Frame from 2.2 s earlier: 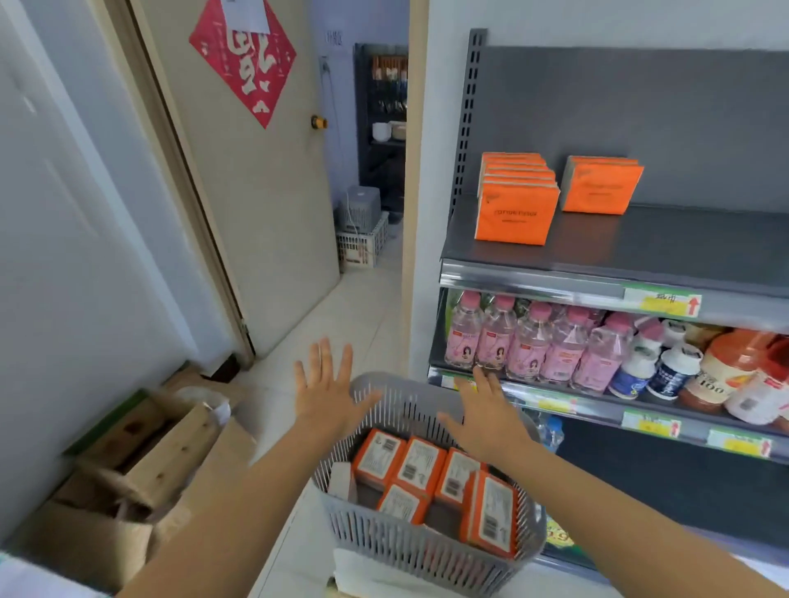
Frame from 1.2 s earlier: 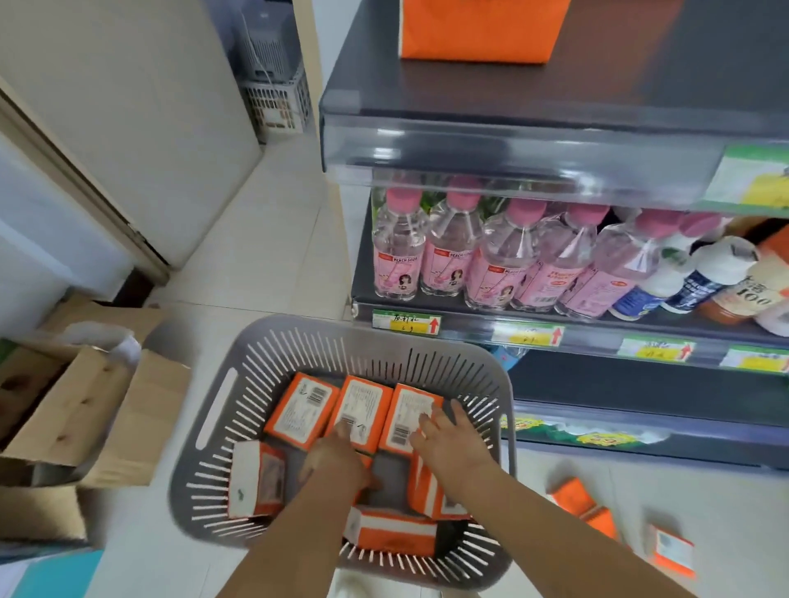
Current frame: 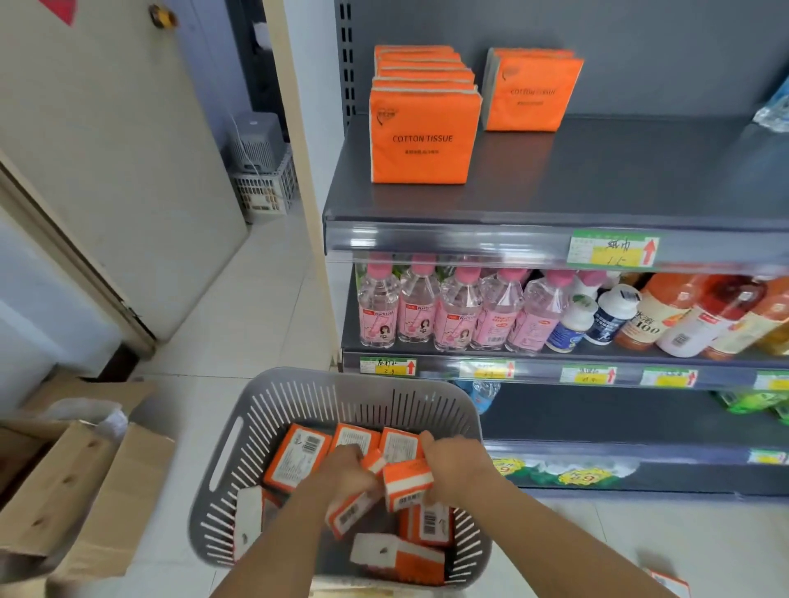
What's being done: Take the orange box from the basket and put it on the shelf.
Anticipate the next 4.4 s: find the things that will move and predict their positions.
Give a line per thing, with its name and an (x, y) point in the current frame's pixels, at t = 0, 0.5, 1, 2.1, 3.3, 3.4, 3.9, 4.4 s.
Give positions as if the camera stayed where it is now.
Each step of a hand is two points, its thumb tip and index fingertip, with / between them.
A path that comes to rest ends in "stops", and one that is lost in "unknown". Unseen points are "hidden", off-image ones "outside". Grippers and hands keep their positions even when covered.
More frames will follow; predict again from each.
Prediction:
orange tissue pack: (355, 502) (368, 457) (430, 197) (572, 92) (551, 106) (577, 87) (559, 82) (544, 92)
orange tissue pack: (408, 483) (450, 473) (561, 300) (713, 93) (643, 104) (647, 108) (643, 127) (602, 120)
left hand: (381, 495)/(369, 466) (378, 450)/(395, 440) (488, 132)/(494, 189) (573, 156)/(594, 43) (576, 99)/(606, 75) (582, 79)/(603, 49) (524, 93)/(552, 3) (503, 75)/(500, 71)
right hand: (420, 482)/(421, 442) (454, 478)/(450, 446) (590, 312)/(514, 277) (691, 125)/(689, 93) (655, 119)/(656, 111) (658, 123)/(654, 113) (649, 157)/(648, 125) (603, 133)/(620, 95)

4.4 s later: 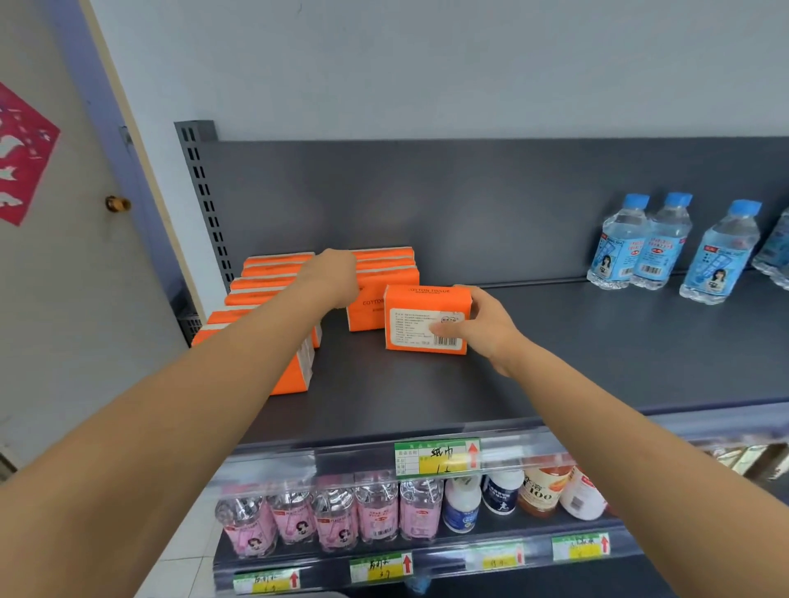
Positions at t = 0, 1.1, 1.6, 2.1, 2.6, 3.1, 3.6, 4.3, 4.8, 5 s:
orange tissue pack: (376, 300) (382, 276) stops
orange tissue pack: (427, 319) (379, 307) stops
orange tissue pack: outside outside outside outside outside outside outside outside (374, 315) (386, 331)
orange tissue pack: outside outside outside outside outside outside outside (297, 382) (515, 324) (479, 348)
left hand: (343, 285)/(343, 280) (285, 286)/(253, 236) (21, 590)/(3, 500) outside outside outside outside outside/(60, 418) (374, 309)/(379, 269) (385, 323)/(384, 285)
right hand: (430, 330)/(445, 292) (346, 329)/(394, 253) outside/(105, 554) outside outside outside outside (295, 355)/(294, 351) (529, 306)/(526, 298) (490, 331)/(489, 315)

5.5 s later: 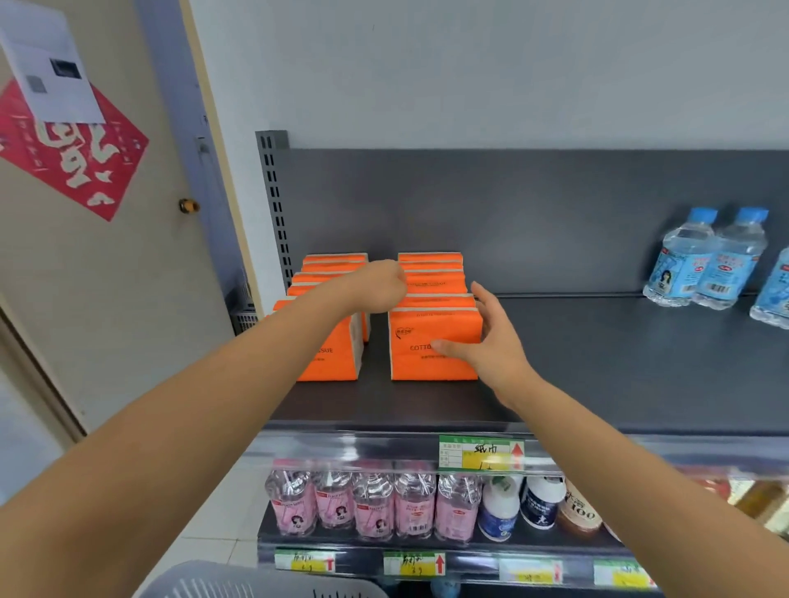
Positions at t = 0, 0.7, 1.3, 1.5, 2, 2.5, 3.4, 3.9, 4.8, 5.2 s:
orange tissue pack: outside outside outside outside outside outside (183, 574) (399, 304) (525, 268) (518, 256)
orange tissue pack: outside outside outside outside outside outside outside (621, 358) (559, 289) (528, 285)
left hand: (388, 290)/(404, 293) (251, 314)/(223, 247) (39, 556)/(31, 461) outside/(74, 528) outside outside (197, 508)/(244, 519) (401, 274)/(400, 239) (514, 263)/(506, 251) (499, 250)/(507, 250)
right hand: (430, 348)/(462, 290) (280, 322)/(360, 240) (41, 595)/(119, 485) outside/(167, 546) outside outside (359, 569)/(364, 556) (685, 387)/(654, 349) (575, 298)/(563, 270) (526, 298)/(544, 246)

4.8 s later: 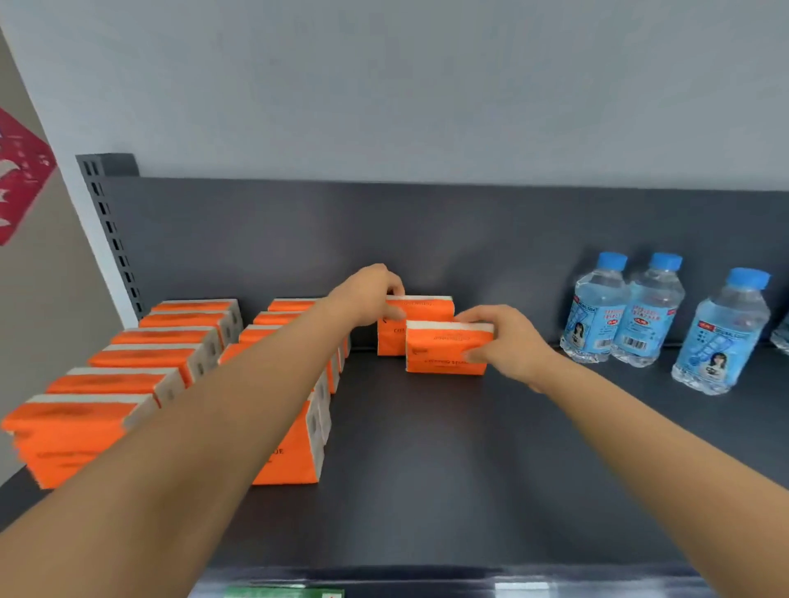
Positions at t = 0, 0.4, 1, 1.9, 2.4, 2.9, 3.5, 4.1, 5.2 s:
orange tissue pack: (415, 319) (406, 306) (413, 302) stops
orange tissue pack: (448, 348) (419, 339) stops
left hand: (404, 313)/(400, 296) (386, 298)/(398, 297) (300, 249)/(287, 213) outside outside outside outside outside outside
right hand: (465, 359)/(454, 323) (415, 356)/(441, 292) (383, 332)/(436, 275) outside outside outside outside outside outside

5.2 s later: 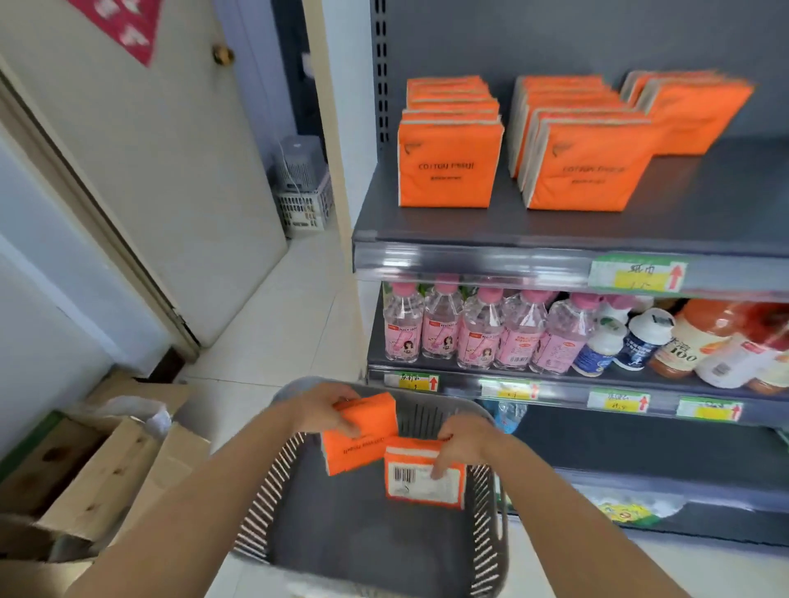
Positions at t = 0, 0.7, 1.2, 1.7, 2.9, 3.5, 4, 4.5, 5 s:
orange tissue pack: (360, 433) (478, 304) (671, 204) outside (768, 43) (726, 125) (701, 137) (707, 137) (771, 113)
orange tissue pack: (425, 473) (734, 188) outside (717, 123) (754, 70) stops
left hand: (356, 437)/(359, 408) (465, 282)/(551, 219) (707, 153)/(708, 132) outside (724, 72)/(736, 35) (687, 130)/(709, 73) (693, 135)/(704, 93) (698, 139)/(710, 83) outside/(770, 50)
right hand: (431, 475)/(441, 456) (762, 140)/(673, 168) outside (718, 117)/(734, 86) (762, 84)/outside (737, 136)/(764, 75) (690, 155)/(749, 70) (697, 151)/(742, 79) outside

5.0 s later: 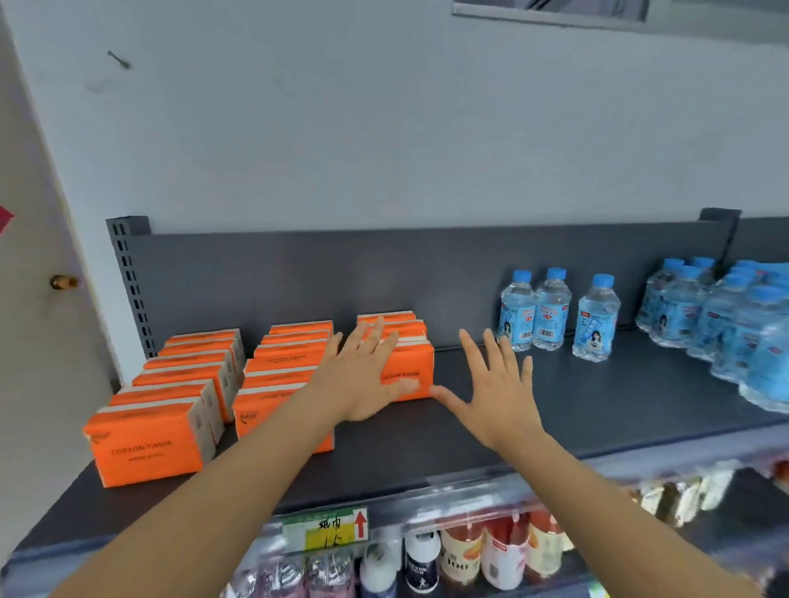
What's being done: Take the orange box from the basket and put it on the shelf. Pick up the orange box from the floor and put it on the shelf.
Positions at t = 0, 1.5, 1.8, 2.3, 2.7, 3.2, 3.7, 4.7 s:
orange tissue pack: hidden outside outside outside outside outside outside (443, 418)
orange tissue pack: hidden outside outside outside outside outside outside (553, 387)
left hand: (416, 379)/(397, 326) outside outside outside outside outside outside (426, 411)/(414, 386)
right hand: (433, 382)/(466, 326) outside outside outside outside outside outside (549, 375)/(553, 352)

